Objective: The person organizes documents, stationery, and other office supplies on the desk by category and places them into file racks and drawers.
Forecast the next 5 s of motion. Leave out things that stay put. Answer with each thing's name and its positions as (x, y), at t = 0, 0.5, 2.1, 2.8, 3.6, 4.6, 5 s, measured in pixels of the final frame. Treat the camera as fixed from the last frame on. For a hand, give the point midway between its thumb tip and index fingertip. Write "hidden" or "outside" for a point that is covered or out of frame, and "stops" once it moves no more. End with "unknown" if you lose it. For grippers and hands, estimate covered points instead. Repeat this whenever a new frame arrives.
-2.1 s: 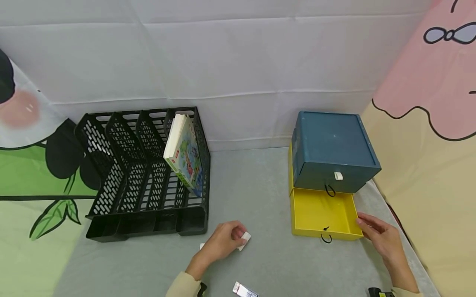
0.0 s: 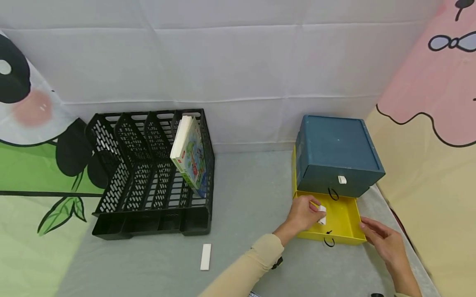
small white eraser: (322, 215) (336, 219) hidden (350, 232) stops
left hand: (316, 210) (329, 213) unknown

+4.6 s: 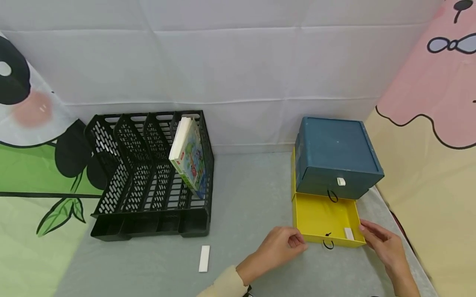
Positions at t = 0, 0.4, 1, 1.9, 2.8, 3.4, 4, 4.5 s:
eraser with printed sleeve: (243, 294) (243, 294) (243, 294) (246, 295) (256, 292) (270, 272) (284, 257) (299, 243)
left hand: (299, 247) (287, 255) (264, 275) outside (253, 292) (268, 267) (280, 251) (294, 236)

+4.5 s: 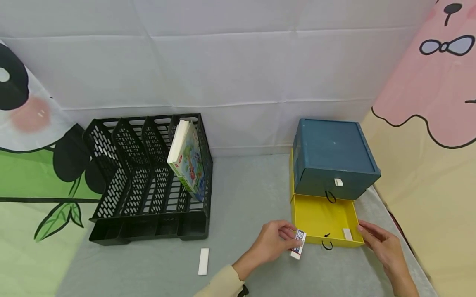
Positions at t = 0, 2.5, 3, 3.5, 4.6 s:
eraser with printed sleeve: (298, 244) hidden hidden (340, 231) (340, 231)

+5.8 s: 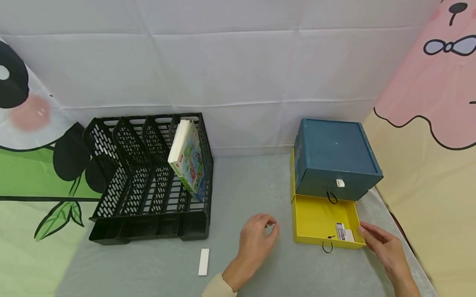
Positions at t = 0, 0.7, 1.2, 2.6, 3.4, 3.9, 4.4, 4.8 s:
long white eraser: (204, 262) (204, 262) hidden (207, 262) (221, 247) (234, 238) (253, 232) (271, 227)
left hand: (270, 224) (234, 233) (212, 241) (201, 250) (214, 236) (227, 228) (246, 223) (264, 219)

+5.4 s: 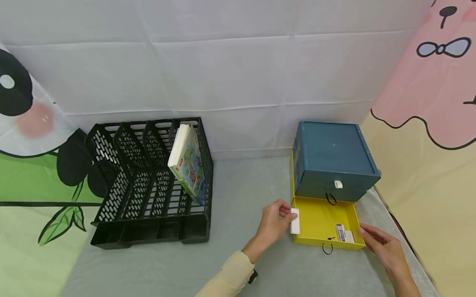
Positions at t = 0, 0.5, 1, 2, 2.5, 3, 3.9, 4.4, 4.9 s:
long white eraser: (295, 221) (314, 221) (325, 223) hidden hidden (334, 234) stops
left hand: (287, 212) (307, 213) (319, 214) unknown

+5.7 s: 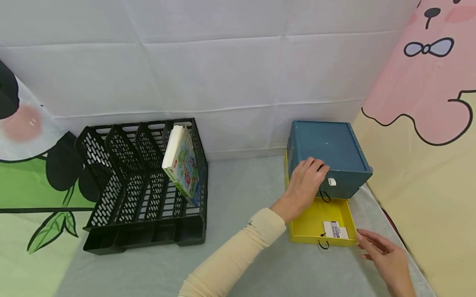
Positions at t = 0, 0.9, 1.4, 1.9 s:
small white eraser: (344, 233) (344, 233) (343, 228) (339, 213)
eraser with printed sleeve: (335, 229) (335, 230) (335, 226) (332, 210)
long white eraser: (328, 229) (328, 229) (328, 225) (324, 210)
yellow drawer: (321, 220) (322, 221) (322, 218) (320, 209)
right hand: (349, 231) (317, 244) (319, 241) (316, 224)

